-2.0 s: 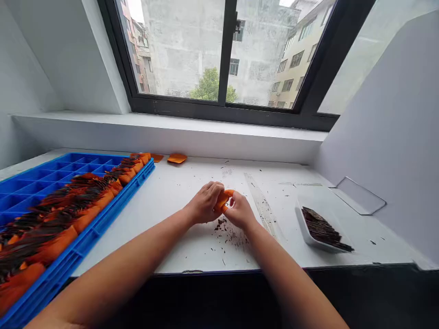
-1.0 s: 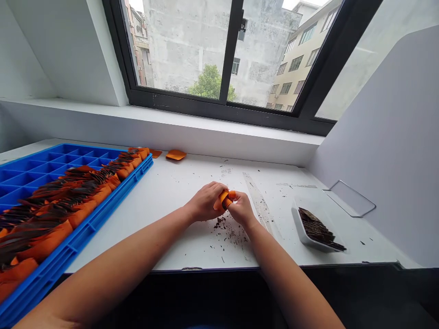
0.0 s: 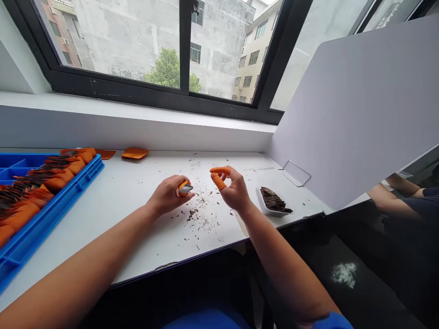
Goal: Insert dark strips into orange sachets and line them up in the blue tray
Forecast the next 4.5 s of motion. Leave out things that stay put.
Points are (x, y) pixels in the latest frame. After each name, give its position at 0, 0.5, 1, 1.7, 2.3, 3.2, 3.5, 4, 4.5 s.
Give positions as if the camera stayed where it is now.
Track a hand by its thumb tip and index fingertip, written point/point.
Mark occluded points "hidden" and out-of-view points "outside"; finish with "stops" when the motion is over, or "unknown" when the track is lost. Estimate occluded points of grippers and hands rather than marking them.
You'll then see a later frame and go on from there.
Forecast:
dark strip: hidden hidden hidden (206, 174) (191, 187) (190, 192) (186, 187) stops
left hand: (194, 193)/(189, 187) (192, 194)/(189, 187) (192, 198)/(190, 189) (191, 196)/(187, 188) (189, 195)/(185, 179) (190, 199)/(191, 178) (191, 195)/(187, 178) (191, 195)/(185, 187) (193, 196)/(185, 186)
right hand: (212, 175)/(210, 174) (271, 187)/(272, 187) (272, 192)/(274, 192) (215, 172)/(214, 174) (198, 183)/(197, 186) (190, 186)/(191, 187) (186, 182)/(186, 184) (183, 187)/(187, 184) (181, 191)/(186, 187)

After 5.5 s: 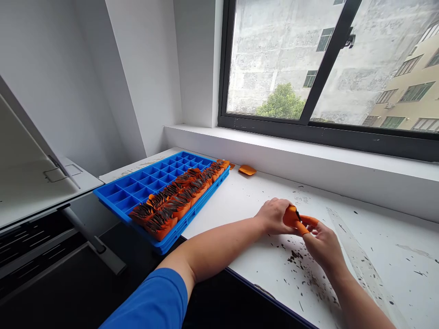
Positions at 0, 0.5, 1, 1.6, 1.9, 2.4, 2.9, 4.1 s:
left hand: (302, 234)/(294, 211) (297, 215)/(294, 214) (298, 213)/(304, 218) (297, 213)/(303, 218) (297, 213)/(301, 219) (296, 211)/(304, 217) (299, 212)/(306, 216) (294, 206)/(301, 209)
right hand: (298, 223)/(295, 217) (305, 220)/(304, 209) (305, 222)/(301, 212) (305, 223)/(302, 213) (304, 222)/(303, 215) (303, 220)/(304, 215) (298, 218)/(300, 216) (307, 217)/(306, 210)

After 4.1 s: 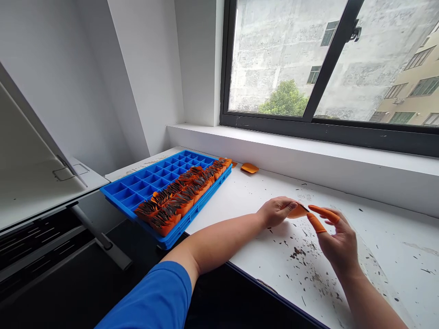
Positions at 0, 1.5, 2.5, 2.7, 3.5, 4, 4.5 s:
orange sachet: (297, 210) (299, 213) (288, 208) (251, 164) (195, 169) (199, 170) hidden
left hand: (297, 204)/(303, 206) (302, 200)/(302, 210) (283, 206)/(282, 202) (244, 163)/(245, 162) (186, 172)/(198, 173) (196, 171)/(203, 173) (212, 171)/(204, 175)
right hand: (309, 214)/(309, 207) (310, 211)/(309, 205) (307, 213)/(308, 205) (307, 212)/(307, 205) (291, 222)/(290, 213) (289, 226)/(287, 216) (292, 225)/(288, 218)

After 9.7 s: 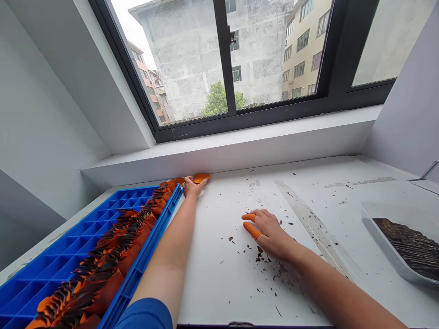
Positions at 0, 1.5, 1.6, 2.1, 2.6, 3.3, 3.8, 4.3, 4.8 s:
orange sachet: hidden (210, 169) (221, 176) (242, 214) (256, 214) (250, 216) stops
left hand: (206, 179)/(193, 178) (207, 164)/(206, 168) (217, 164)/(216, 169) (245, 198)/(240, 204) (261, 232)/(252, 198) (266, 236)/(259, 213) (255, 228)/(249, 212) (250, 227)/(245, 213) (255, 226)/(248, 212)
right hand: (245, 222)/(242, 219) (248, 221)/(244, 213) (249, 219)/(245, 210) (249, 209)/(248, 202) (246, 209)/(260, 217) (247, 216)/(256, 220) (252, 211)/(252, 216) (251, 212)/(249, 216) (246, 214)/(257, 216)

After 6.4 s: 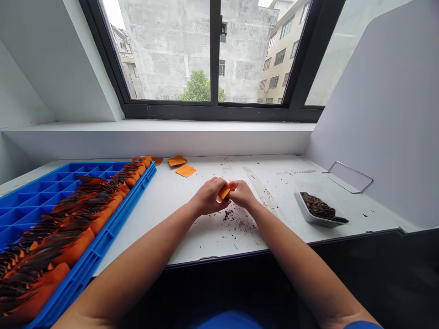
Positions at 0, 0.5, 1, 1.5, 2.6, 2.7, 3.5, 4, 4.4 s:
orange sachet: (224, 192) (220, 191) (217, 190) (219, 188) (217, 184) (217, 184) (213, 180) (220, 191) (211, 187)
dark strip: hidden hidden hidden hidden (237, 163) (222, 173) (223, 181) (224, 192) (213, 183)
left hand: (227, 200)/(226, 193) (226, 199)/(219, 191) (227, 195)/(219, 189) (228, 195)/(225, 184) (227, 191)/(223, 177) (227, 190)/(222, 177) (222, 186)/(214, 169) (224, 196)/(225, 182) (223, 191)/(214, 186)
right hand: (226, 195)/(228, 195) (224, 190)/(223, 185) (229, 178)/(227, 171) (326, 204)/(316, 196) (244, 170)/(244, 170) (231, 178)/(231, 179) (227, 186)/(229, 187) (224, 196)/(221, 194) (229, 194)/(224, 184)

